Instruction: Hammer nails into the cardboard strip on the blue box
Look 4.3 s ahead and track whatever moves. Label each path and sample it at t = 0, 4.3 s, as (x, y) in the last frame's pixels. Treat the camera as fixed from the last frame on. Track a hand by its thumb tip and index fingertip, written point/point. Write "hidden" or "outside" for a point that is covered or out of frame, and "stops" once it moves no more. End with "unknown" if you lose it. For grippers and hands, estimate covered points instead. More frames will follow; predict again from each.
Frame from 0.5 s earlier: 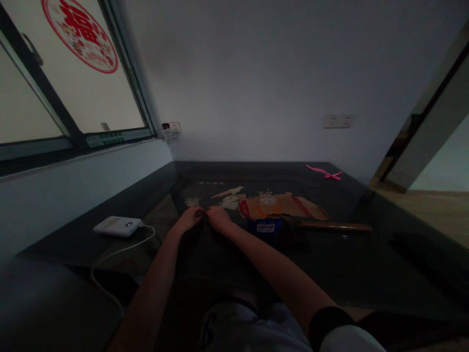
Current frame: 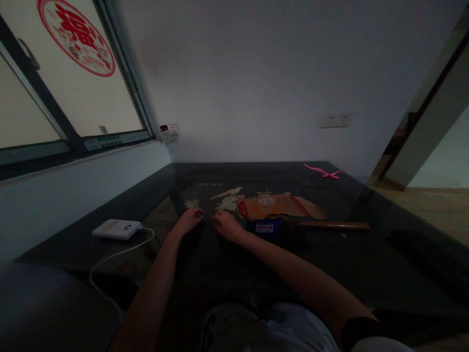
wooden-handled hammer: (325, 224) (234, 204)
blue box: (265, 227) (202, 201)
brown cardboard strip with red tape: (281, 206) (205, 183)
left hand: (203, 217)/(204, 214) (202, 197)/(203, 183)
right hand: (216, 225)/(211, 221) (234, 216)/(233, 206)

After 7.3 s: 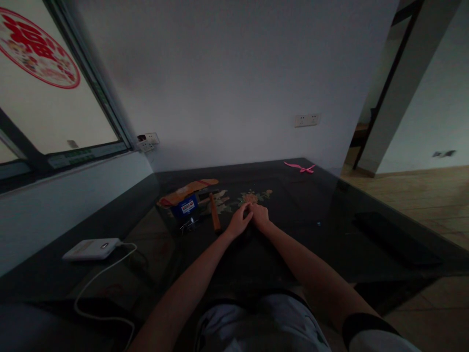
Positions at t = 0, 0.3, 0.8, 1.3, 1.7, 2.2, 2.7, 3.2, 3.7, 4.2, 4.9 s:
left hand: (253, 214)/(252, 204) (256, 216)/(254, 204) (262, 231)/(255, 204) (261, 229)/(256, 205) stops

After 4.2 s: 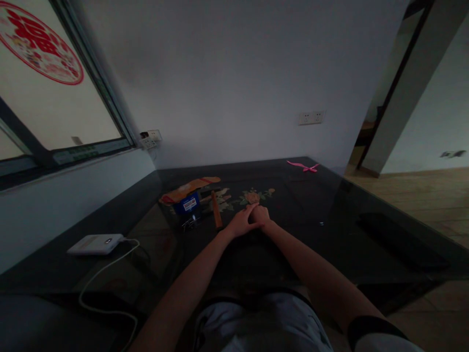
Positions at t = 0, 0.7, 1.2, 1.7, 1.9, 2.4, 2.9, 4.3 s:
left hand: (264, 226)/(259, 203) (264, 225)/(260, 203) (264, 226)/(259, 203) (263, 227)/(259, 203) (262, 227)/(259, 202) (262, 226)/(261, 204) (262, 226)/(261, 204) (252, 213)/(253, 200)

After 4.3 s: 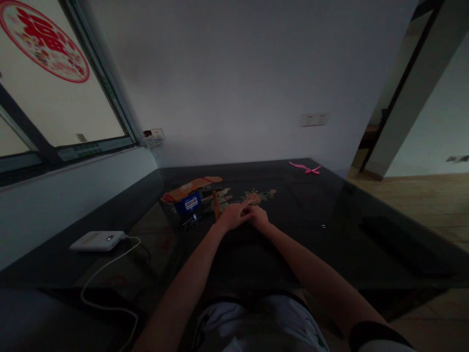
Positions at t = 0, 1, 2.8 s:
wooden-handled hammer: (217, 203) (215, 208) (286, 212)
left hand: (253, 214)/(254, 201) (197, 198)/(189, 183) unknown
right hand: (246, 213)/(246, 213) (210, 208)/(215, 199) (283, 214)/(279, 208)

